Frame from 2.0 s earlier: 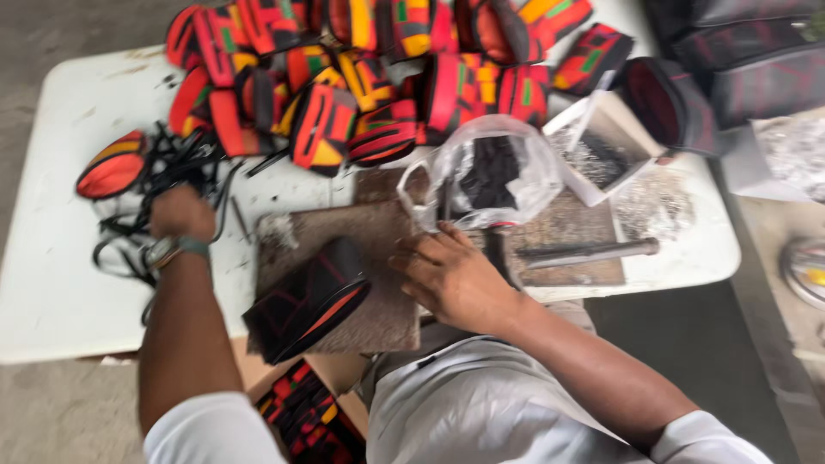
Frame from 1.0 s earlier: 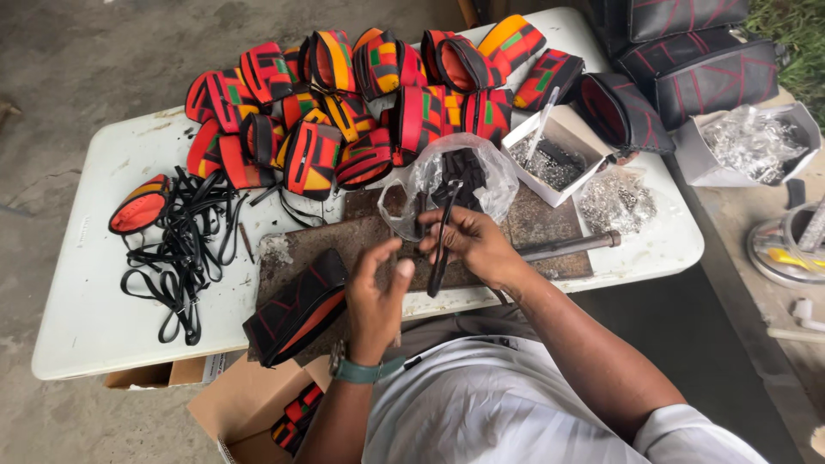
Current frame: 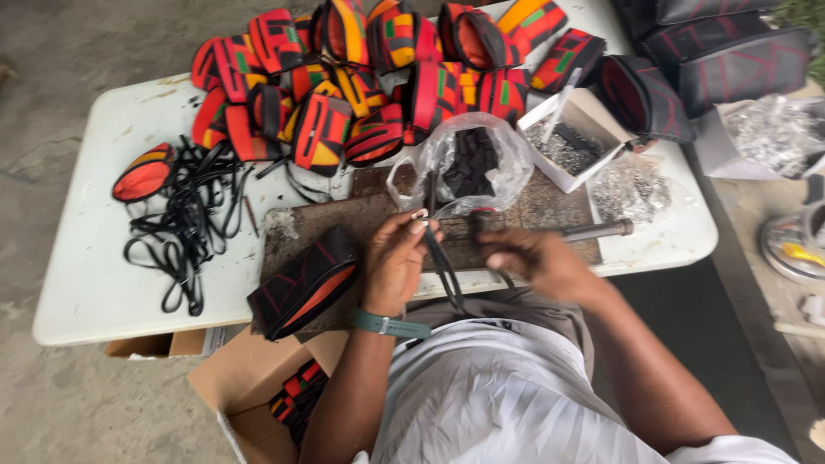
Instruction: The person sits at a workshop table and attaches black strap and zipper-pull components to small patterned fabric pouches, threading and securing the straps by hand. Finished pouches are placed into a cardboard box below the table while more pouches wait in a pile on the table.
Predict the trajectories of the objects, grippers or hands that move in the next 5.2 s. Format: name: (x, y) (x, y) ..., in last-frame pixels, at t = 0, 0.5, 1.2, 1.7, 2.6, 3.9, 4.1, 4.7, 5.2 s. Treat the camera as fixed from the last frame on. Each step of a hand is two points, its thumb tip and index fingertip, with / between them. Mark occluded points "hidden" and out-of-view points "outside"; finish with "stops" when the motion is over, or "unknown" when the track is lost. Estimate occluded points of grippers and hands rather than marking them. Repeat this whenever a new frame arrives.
black wrist strap with metal ring: (442, 266) (443, 271) (447, 276) (441, 273) (448, 278) (441, 340) (439, 337) (449, 329) (459, 322)
small black tab: hidden hidden hidden (473, 163) (465, 246) (476, 299) (489, 286) (495, 295) (506, 321)
left hand: (417, 227)/(418, 216) (422, 231)/(424, 220) (422, 235)/(427, 219) (425, 235)/(429, 220) (450, 250)/(450, 229) (470, 310)/(465, 298) (481, 292)/(478, 280) (483, 306)/(487, 285) (503, 344)/(496, 321)
right hand: (495, 263)/(487, 240) (621, 137)/(624, 130) (474, 152)/(466, 153) (469, 178)/(480, 131) (473, 247)/(464, 241) (482, 307)/(490, 299) (492, 292)/(500, 284) (514, 304)/(515, 297) (516, 331)/(523, 326)

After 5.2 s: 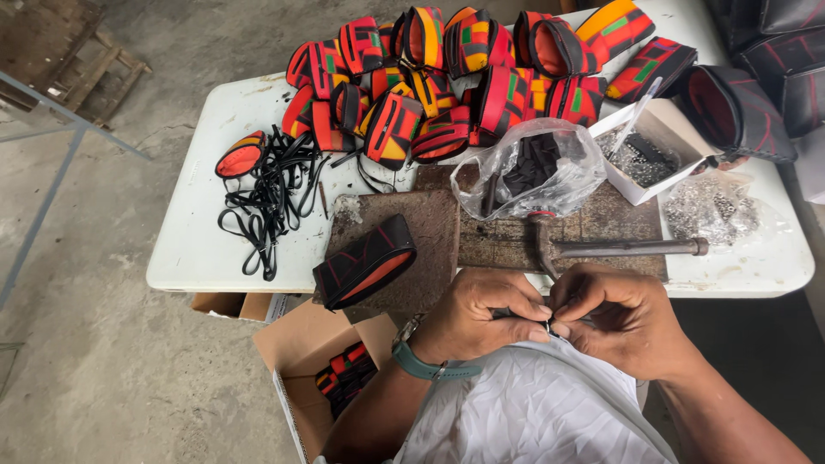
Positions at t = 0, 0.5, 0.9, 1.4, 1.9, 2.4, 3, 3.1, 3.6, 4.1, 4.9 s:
black wrist strap with metal ring: (503, 313) (500, 324) (497, 332) (495, 335) (499, 332) (487, 342) (479, 354) (477, 357) (468, 368) (472, 367) (478, 366)
small black tab: (550, 320) (547, 279) (544, 281) (538, 289) (528, 300) (524, 271) (532, 320) (531, 320) (533, 326) (550, 325) (553, 301)
left hand: (544, 341)/(540, 317) (551, 290)/(543, 273) (532, 292)/(535, 274) (520, 292)/(527, 277) (518, 309)/(521, 294) (514, 289)/(512, 266) (517, 332)/(519, 314) (521, 334)/(521, 316) (524, 343)/(521, 323) (531, 345)/(528, 325) (536, 321)/(536, 302)
right hand: (559, 331)/(568, 327) (562, 287)/(560, 279) (563, 294)/(560, 281) (553, 296)/(552, 290) (537, 314)/(543, 307) (534, 288)/(539, 279) (540, 332)/(552, 325) (538, 331)/(550, 323) (537, 336)/(559, 319) (554, 338)/(569, 322) (556, 313)/(557, 292)

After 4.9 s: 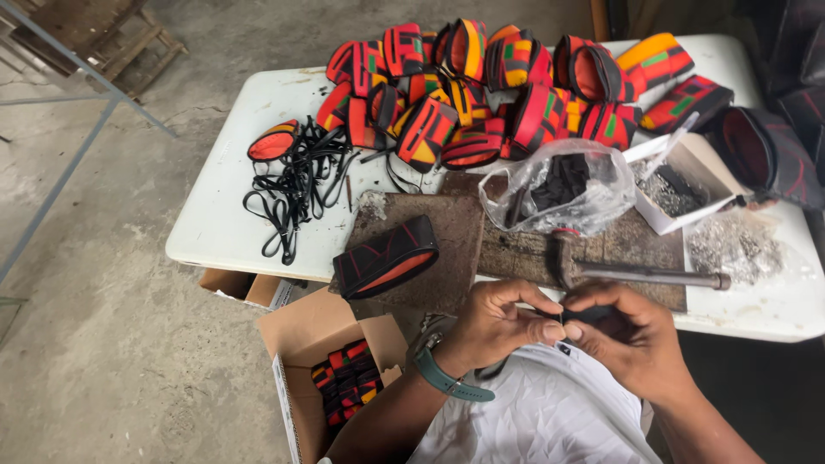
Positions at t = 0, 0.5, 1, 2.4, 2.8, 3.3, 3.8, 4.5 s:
black wrist strap with metal ring: (490, 370) (502, 369) (479, 389) hidden (505, 336) (510, 338) (517, 344) (526, 350)
small black tab: (571, 316) (570, 332) (570, 359) (541, 303) (537, 294) (544, 297) (530, 315) (553, 282)
left hand: (553, 333)/(554, 314) (551, 348)/(555, 327) (557, 375)/(556, 358) (529, 319)/(529, 293) (528, 308)/(529, 285) (535, 312)/(541, 290) (534, 320)/(527, 312) (436, 240)/(411, 243)
right hand: (572, 329)/(575, 308) (579, 352)/(581, 336) (578, 374)/(584, 363) (564, 304)/(564, 294) (557, 303)/(555, 287) (563, 309)/(555, 283) (535, 330)/(529, 302) (557, 293)/(552, 280)

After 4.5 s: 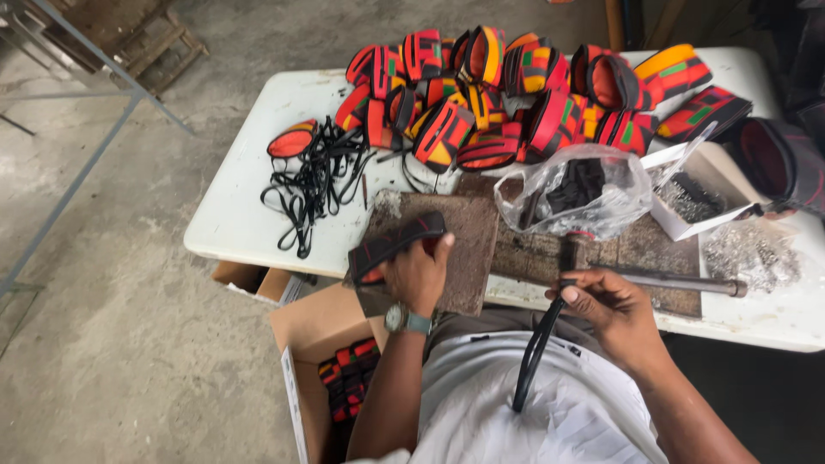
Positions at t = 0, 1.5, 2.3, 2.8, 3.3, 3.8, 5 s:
black pouch with red stitching: (394, 245) (508, 228) (509, 234) (499, 222) (500, 222) (478, 229) (499, 221)
black wrist strap with metal ring: (536, 352) (525, 341) (508, 352) (448, 309) (472, 326) (482, 332) (575, 354)
small black tab: (566, 285) (526, 271) (517, 283) (487, 268) (495, 274) (490, 277) (545, 273)
left hand: (450, 240)/(424, 243) (493, 252)/(507, 247) (510, 275)/(510, 274) (473, 243)/(478, 243) (491, 248)/(499, 239) (480, 253)/(486, 245) (539, 279)/(527, 280)
right hand: (570, 296)/(564, 283) (535, 266)/(548, 257) (526, 285)/(545, 277) (682, 190)/(693, 189) (693, 191)/(695, 183) (722, 171)/(726, 165) (555, 283)/(587, 269)

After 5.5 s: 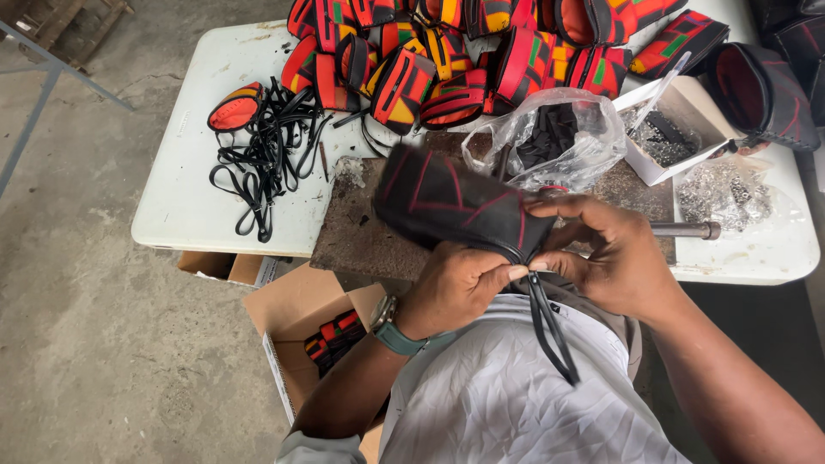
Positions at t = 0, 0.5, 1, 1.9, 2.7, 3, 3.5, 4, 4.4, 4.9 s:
black pouch with red stitching: (464, 204) (495, 216) (481, 211) (489, 240) (463, 229) (466, 234) (506, 224) (503, 221) (528, 224) (601, 237)
black wrist strap with metal ring: (550, 327) (399, 143) (399, 96) (485, 147) (612, 145) (611, 134) (482, 145) (481, 137) (506, 160) (574, 166)
small black tab: (528, 263) (473, 198) (457, 170) (486, 193) (522, 226) (537, 231) (482, 185) (484, 182) (511, 200) (519, 197)
left hand: (521, 271)/(514, 271) (454, 191)/(470, 191) (464, 195)/(460, 184) (490, 208)/(490, 204) (524, 235)/(511, 230) (534, 244)/(527, 237) (483, 201)/(482, 204) (487, 198)/(484, 201) (516, 216)/(506, 220) (578, 240)/(562, 236)
right hand: (538, 264)/(537, 219) (535, 225)/(546, 169) (498, 199)/(507, 162) (501, 198)/(498, 182) (583, 169)/(589, 111) (575, 156)/(583, 114) (654, 141)/(654, 139) (649, 141)/(661, 134) (663, 127)/(664, 135) (662, 131)/(662, 115)

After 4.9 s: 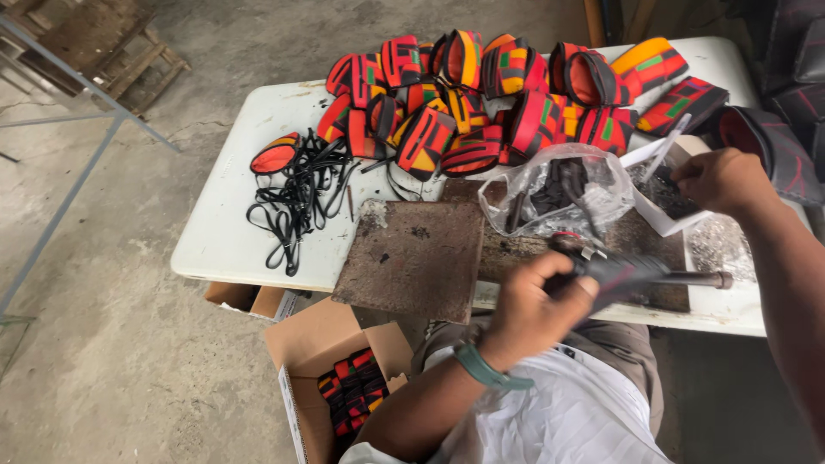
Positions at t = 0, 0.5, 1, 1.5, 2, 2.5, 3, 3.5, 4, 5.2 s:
black pouch with red stitching: (611, 281) (554, 257) (547, 253) (575, 280) (572, 347) (575, 321) (509, 345) (492, 347) (478, 350) (468, 336)
black wrist strap with metal ring: (583, 214) (529, 185) (509, 195) (564, 224) (633, 279) (639, 281) (574, 317) (556, 318) (540, 325) (519, 318)
small black tab: (532, 241) (539, 237) (545, 241) (591, 277) (586, 300) (603, 278) (538, 306) (515, 310) (500, 313) (476, 314)
square brown work slab: (410, 258) (410, 258) (410, 258) (410, 258) (410, 258) (407, 251) (378, 221) stops
metal rivet punch: (514, 213) (514, 213) (514, 213) (514, 213) (514, 213) (514, 213) hidden hidden hidden (448, 294)
left hand: (589, 283)/(573, 279) (538, 254)/(536, 252) (548, 264)/(542, 255) (584, 307)/(572, 300) (565, 312)/(573, 314) (479, 302)/(471, 265) (515, 220)/(511, 217) (510, 204)/(505, 199) (496, 180)/(501, 165) (460, 303)/(462, 293)
right hand: (672, 183)/(671, 169) (572, 270)/(584, 248) (561, 263)/(585, 235) (593, 295)/(606, 246) (644, 392)/(623, 347) (637, 356)/(642, 325) (553, 381)/(562, 357) (526, 379)/(534, 357) (511, 379)/(517, 357) (492, 367)/(487, 348)

